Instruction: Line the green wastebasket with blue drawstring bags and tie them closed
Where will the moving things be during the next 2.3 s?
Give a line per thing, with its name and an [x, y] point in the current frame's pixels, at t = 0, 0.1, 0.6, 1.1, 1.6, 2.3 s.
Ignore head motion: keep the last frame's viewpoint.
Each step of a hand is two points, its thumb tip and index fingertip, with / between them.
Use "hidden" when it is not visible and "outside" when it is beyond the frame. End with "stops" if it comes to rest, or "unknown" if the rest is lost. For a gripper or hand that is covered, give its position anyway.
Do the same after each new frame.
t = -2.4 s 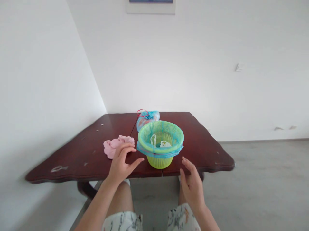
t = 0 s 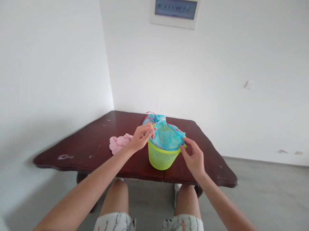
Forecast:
blue drawstring bag: [168, 137] [169, 138] [162, 141] [162, 150] [167, 149] [172, 139]
left hand: [153, 129]/[153, 139] [147, 128]/[151, 141] [133, 133]/[135, 146] [140, 148]/[136, 148] [146, 139]/[141, 138] [150, 128]/[149, 114]
right hand: [182, 146]/[183, 140] [183, 144]/[185, 138] [190, 148]/[191, 149] [180, 159]/[184, 164] [192, 146]/[192, 152] [199, 134]/[197, 137]

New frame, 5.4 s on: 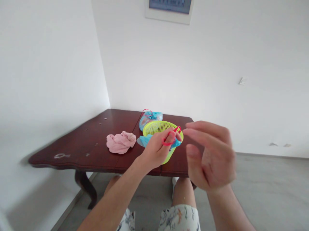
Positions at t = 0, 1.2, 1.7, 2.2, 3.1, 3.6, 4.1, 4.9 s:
blue drawstring bag: [159, 139] [164, 138] [171, 146] [161, 144] [166, 140] [163, 143] [165, 145] [174, 110]
left hand: [176, 133]/[180, 143] [160, 124]/[163, 128] [169, 140]/[176, 141] [155, 129]/[164, 124] [148, 126]/[156, 130] [145, 136]/[152, 134] [164, 161]/[165, 157] [145, 162]/[142, 153]
right hand: [189, 144]/[185, 129] [182, 148]/[181, 152] [178, 141]/[170, 135] [166, 142]/[163, 145] [202, 127]/[194, 135] [201, 134]/[196, 147] [164, 161]/[166, 145] [171, 109]/[180, 93]

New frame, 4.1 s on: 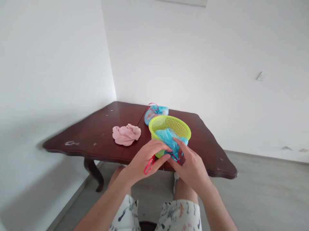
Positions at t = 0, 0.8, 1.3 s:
blue drawstring bag: [171, 141] [182, 104] [170, 113]
left hand: [170, 157]/[171, 154] [149, 155]/[147, 146] [149, 156]/[148, 146]
right hand: [170, 157]/[172, 141] [179, 104]/[191, 86] [177, 113]/[176, 114]

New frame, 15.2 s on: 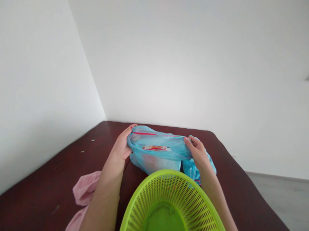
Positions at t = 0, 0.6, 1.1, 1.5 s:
left hand: [137, 127]/[137, 129] [139, 135]/[137, 135] [130, 133]/[137, 129] [131, 133]/[131, 123]
right hand: [184, 138]/[188, 145] [193, 135]/[192, 131] [205, 136]/[210, 136] [200, 142]/[206, 138]

